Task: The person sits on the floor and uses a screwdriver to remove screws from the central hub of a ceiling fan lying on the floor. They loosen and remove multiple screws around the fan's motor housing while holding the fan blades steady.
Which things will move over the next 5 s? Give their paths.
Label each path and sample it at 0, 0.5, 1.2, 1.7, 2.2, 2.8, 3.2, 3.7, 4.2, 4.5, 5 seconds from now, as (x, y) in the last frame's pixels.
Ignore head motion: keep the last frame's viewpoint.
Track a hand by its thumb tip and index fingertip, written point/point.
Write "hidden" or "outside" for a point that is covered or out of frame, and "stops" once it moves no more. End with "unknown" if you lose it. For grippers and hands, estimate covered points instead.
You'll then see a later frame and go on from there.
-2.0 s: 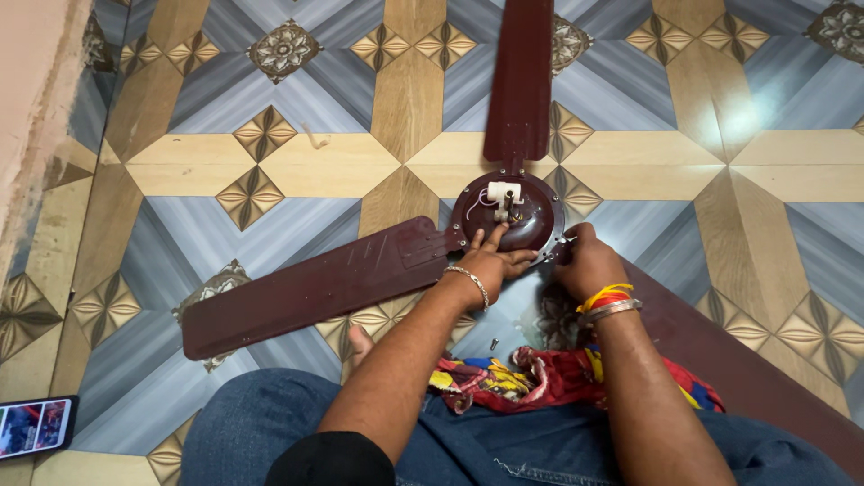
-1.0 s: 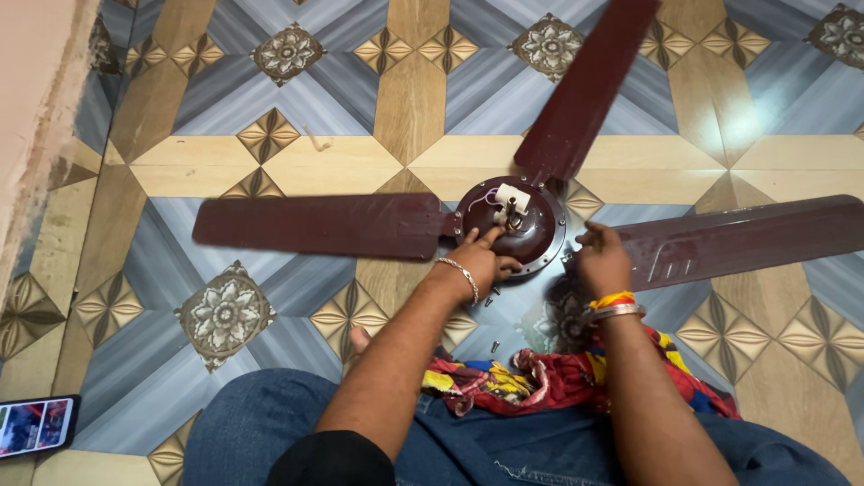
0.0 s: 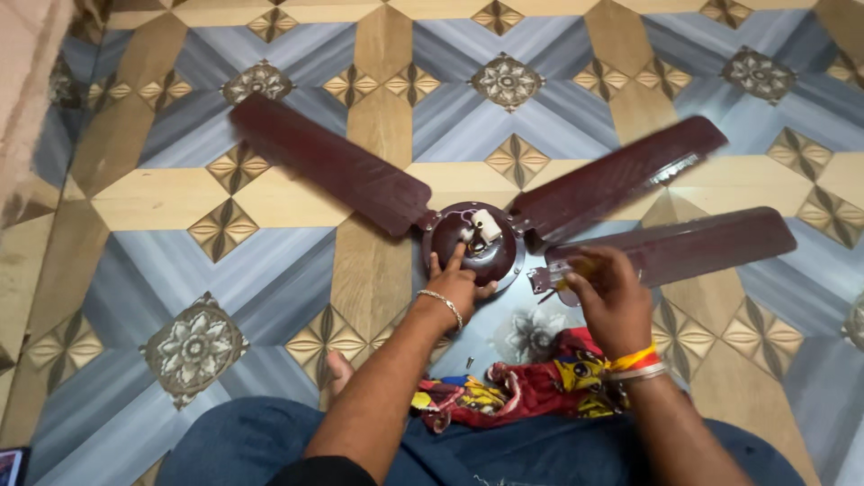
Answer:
maroon fan blade: (621, 180) (649, 208) (650, 204) (650, 204) (650, 204) (650, 204) (650, 204) (650, 204) (655, 212) (667, 244) (687, 307)
yellow-handled screwdriver: (572, 271) (549, 259) (537, 262) (535, 258) (535, 257) (537, 257) (533, 268) (520, 271) (527, 256) (588, 225) (612, 234)
left hand: (475, 287)/(501, 287) (468, 303)/(493, 292) (467, 303)/(493, 291) (468, 305)/(494, 292) (469, 308)/(494, 291) (468, 308)/(493, 290) (471, 307)/(495, 291) (472, 308)/(497, 290) (486, 305)/(488, 293) (468, 292)/(470, 286) (467, 279)/(464, 284)
right hand: (568, 267)/(586, 242) (545, 263)/(557, 240) (551, 253)/(538, 247) (539, 259)/(535, 243) (541, 257)/(538, 239) (535, 262)/(535, 242) (522, 273)/(533, 265) (511, 285)/(516, 276) (527, 265)/(522, 267) (583, 226)/(584, 213) (632, 216)/(652, 193)

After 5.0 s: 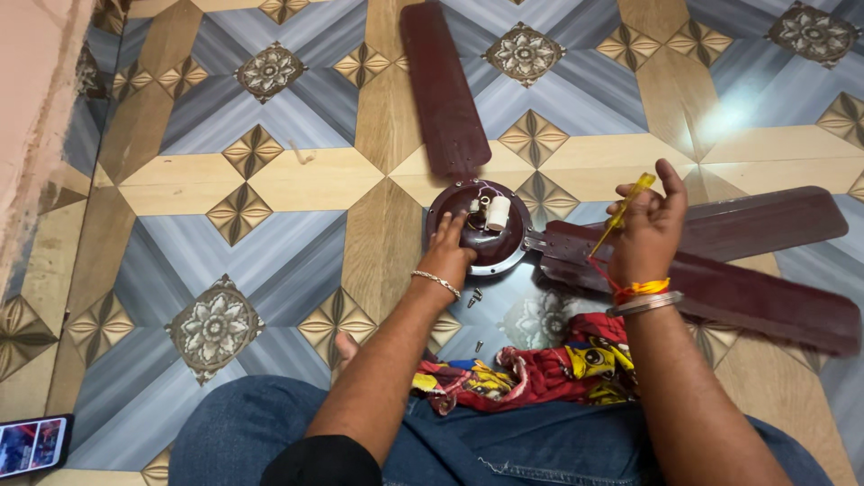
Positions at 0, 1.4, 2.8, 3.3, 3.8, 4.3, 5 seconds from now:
yellow-handled screwdriver: (622, 212) (550, 223) (543, 232) (545, 231) (545, 227) (544, 229) hidden
left hand: (473, 262)/(470, 267) (488, 286)/(475, 272) stops
right hand: (643, 192)/(666, 166) (553, 218)/(570, 201) (558, 225)/(549, 217) (556, 224)/(547, 206) (555, 226)/(541, 203) (552, 225)/(542, 208) (525, 250)/(532, 241)

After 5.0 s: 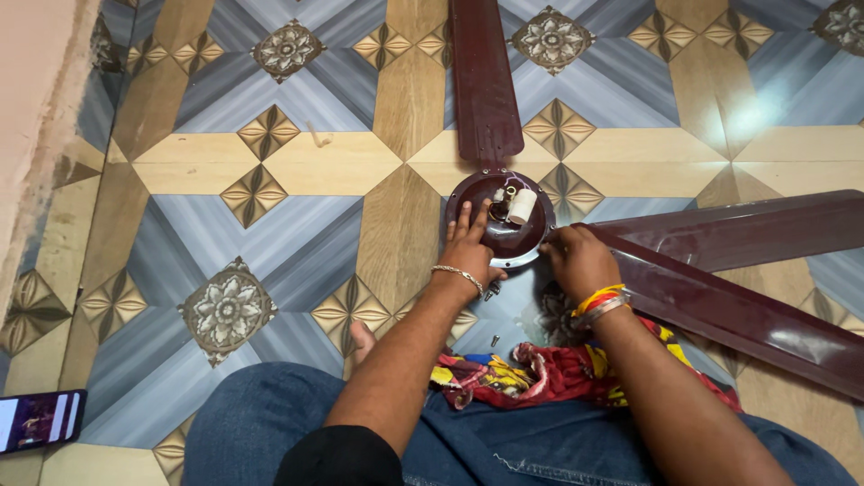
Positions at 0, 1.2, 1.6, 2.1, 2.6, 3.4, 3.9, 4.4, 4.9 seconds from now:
yellow-handled screwdriver: hidden (623, 219) (625, 213) (579, 212) stops
small metal screw: (543, 247) hidden (527, 305) stops
right hand: (544, 246)/(551, 238) (639, 195)/(648, 183) (630, 198)/(643, 181) (589, 205)/(602, 187) (587, 207)/(598, 187) (585, 208)/(594, 186) (580, 206)/(584, 192) (579, 210)/(572, 198) (576, 213)/(575, 192)

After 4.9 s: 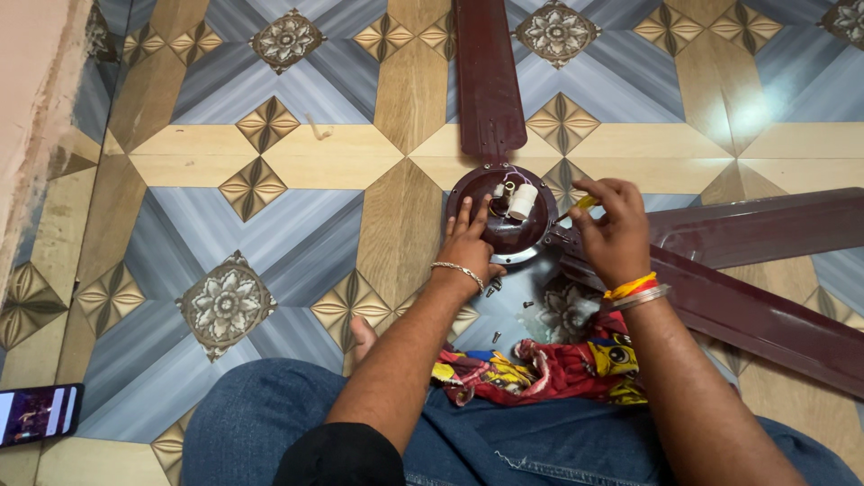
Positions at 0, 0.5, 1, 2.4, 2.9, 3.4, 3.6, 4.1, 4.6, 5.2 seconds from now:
yellow-handled screwdriver: (575, 208) (573, 206) (573, 208) (572, 211) (570, 216) (570, 222) stops
right hand: (578, 211)/(577, 189) (577, 213)/(572, 189) (580, 209)/(578, 189) (579, 212)/(577, 191) (577, 214)/(575, 205) (567, 225)/(573, 211) (551, 232)/(556, 219) stops

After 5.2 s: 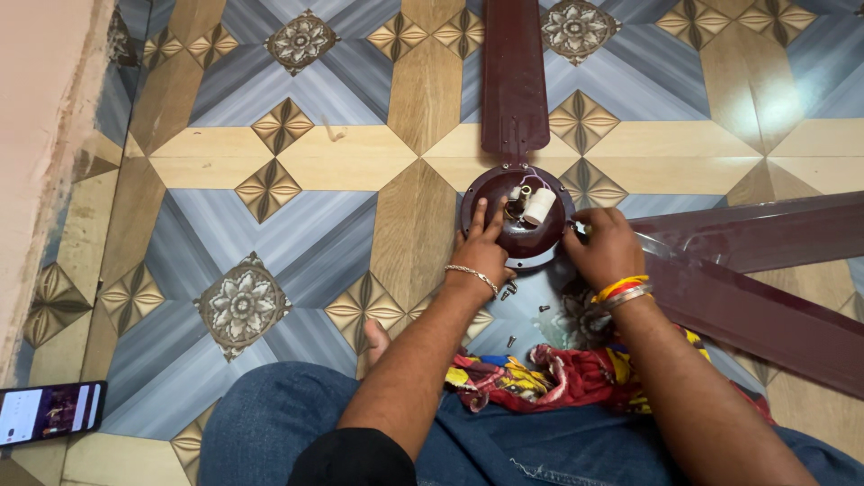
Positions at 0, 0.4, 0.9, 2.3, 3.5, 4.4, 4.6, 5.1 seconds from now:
maroon fan blade: (743, 313) (743, 313) (743, 313) (747, 319) (788, 335) stops
yellow-handled screwdriver: (583, 229) (582, 231) (585, 228) hidden hidden hidden hidden (565, 257)
left hand: (515, 281)/(507, 270) (516, 280)/(506, 269) (516, 281)/(505, 271) (517, 280)/(505, 270) (511, 280)/(504, 268) (520, 260)/(487, 240) (515, 266)/(491, 250) (507, 275)/(485, 262)
right hand: (570, 230)/(576, 223) (567, 232)/(571, 223) (577, 229)/(581, 220) (580, 246)/(591, 240) (561, 265)/(573, 264) (568, 247)/(573, 238) (555, 245)/(571, 231) (548, 263)/(575, 247)

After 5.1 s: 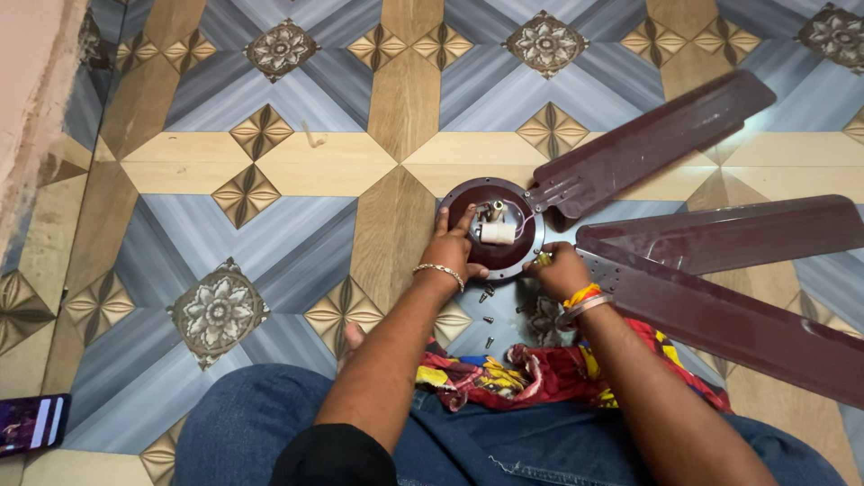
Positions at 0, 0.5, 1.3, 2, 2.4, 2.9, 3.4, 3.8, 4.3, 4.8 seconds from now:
yellow-handled screwdriver: (541, 259) (610, 250) (580, 234) (576, 234) (567, 237) (555, 245) (558, 239) (560, 236) (588, 222) hidden
right hand: (525, 265)/(550, 250) (611, 256)/(611, 229) (575, 232)/(597, 210) (568, 234)/(584, 217) (555, 237)/(569, 219) (559, 241)/(542, 229) (562, 237)/(560, 214) (564, 233)/(564, 216) (582, 227)/(592, 200) (533, 258)/(543, 253)

